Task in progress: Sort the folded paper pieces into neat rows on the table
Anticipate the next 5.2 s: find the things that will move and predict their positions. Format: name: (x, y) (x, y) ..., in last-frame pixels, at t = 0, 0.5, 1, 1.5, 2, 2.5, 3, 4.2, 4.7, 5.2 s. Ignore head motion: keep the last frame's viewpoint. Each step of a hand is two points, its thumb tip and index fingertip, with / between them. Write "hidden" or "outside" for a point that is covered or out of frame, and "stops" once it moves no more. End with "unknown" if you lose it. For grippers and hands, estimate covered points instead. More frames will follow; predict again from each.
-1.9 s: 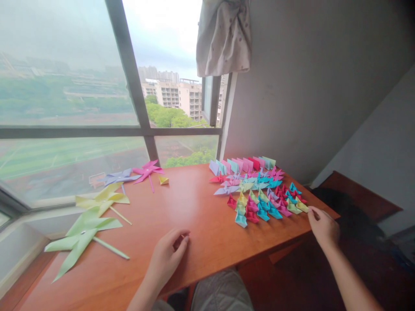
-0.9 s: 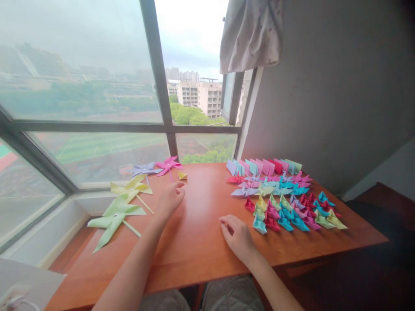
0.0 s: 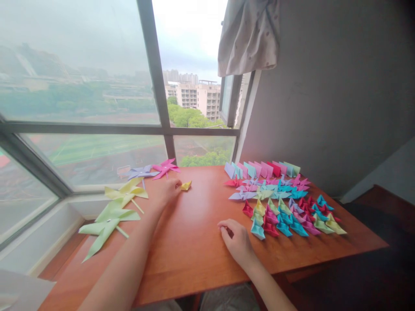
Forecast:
yellow paper boat: (185, 187) (211, 233) (231, 224) (360, 219) (347, 223) stops
pink paper pinwheel: (165, 168) (165, 168) (165, 168) (165, 168) (165, 168) (165, 168) (165, 168) (166, 167) (175, 168) (209, 170)
left hand: (183, 187)/(181, 191) (199, 232)/(204, 236) (201, 236)/(205, 233) (203, 236)/(207, 237) (202, 235)/(205, 235) (202, 235)/(205, 236) (202, 236)/(205, 235) (172, 185)/(168, 181) (178, 192)/(175, 189) (210, 194)/(208, 190)
right hand: (223, 228)/(218, 229) (221, 230)/(216, 227) (245, 228)/(240, 227) (372, 230)/(371, 228) (359, 231)/(358, 232) (361, 231)/(358, 224) (252, 222)/(244, 213) (212, 231)/(206, 232) stops

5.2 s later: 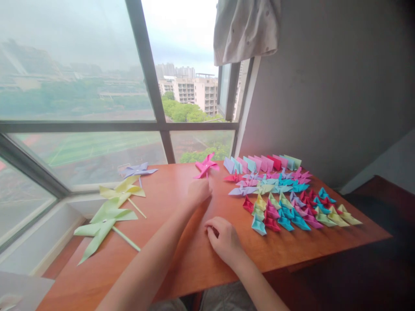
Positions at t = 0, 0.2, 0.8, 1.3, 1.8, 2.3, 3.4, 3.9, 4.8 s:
pink paper pinwheel: (206, 166) (214, 165) (216, 166) (210, 167) stops
light green paper pinwheel: (105, 223) (105, 223) (105, 223) (105, 223) hidden hidden (204, 184) (218, 177) (198, 188)
left hand: (209, 190)/(206, 186) (216, 190)/(213, 186) (221, 190)/(217, 186) (160, 211)/(156, 222) unknown
right hand: (211, 228)/(204, 231) (211, 228)/(204, 229) (211, 228)/(204, 229) (211, 230)/(204, 231) (211, 231)/(204, 232) (211, 231)/(205, 232) (213, 230)/(208, 237) (224, 210)/(221, 218) (220, 215)/(220, 220)

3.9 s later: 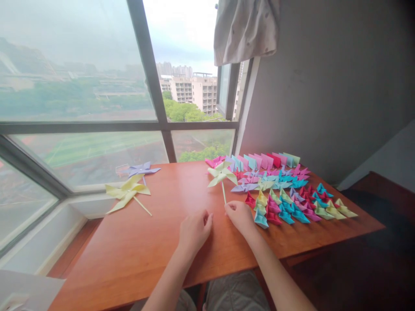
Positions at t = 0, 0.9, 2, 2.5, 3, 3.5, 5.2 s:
light green paper pinwheel: (222, 175) (202, 185) (215, 173) (220, 175) stops
yellow paper pinwheel: (128, 192) (128, 192) (128, 192) (128, 192) (128, 192) (128, 192) (223, 188)
left hand: (210, 216)/(206, 224) (208, 218)/(206, 226) (208, 218)/(207, 225) (208, 218)/(207, 224) (192, 212)/(191, 219) (144, 207)/(141, 213) (214, 233)/(210, 243)
right hand: (227, 206)/(224, 213) (224, 211)/(223, 215) (223, 206)/(222, 212) (227, 201)/(227, 206) (220, 209)/(220, 215) (218, 212)/(217, 219) (229, 205)/(230, 210)

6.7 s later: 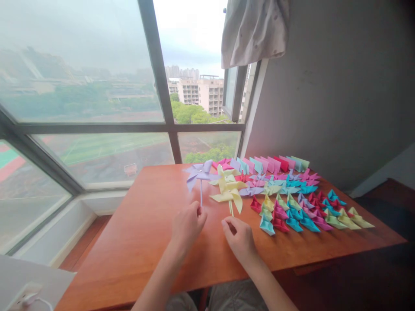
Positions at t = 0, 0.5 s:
lavender paper pinwheel: (200, 174) (222, 181)
left hand: (201, 210)/(199, 217) (224, 230)/(222, 236)
right hand: (224, 222)/(222, 228) (226, 213)/(225, 221)

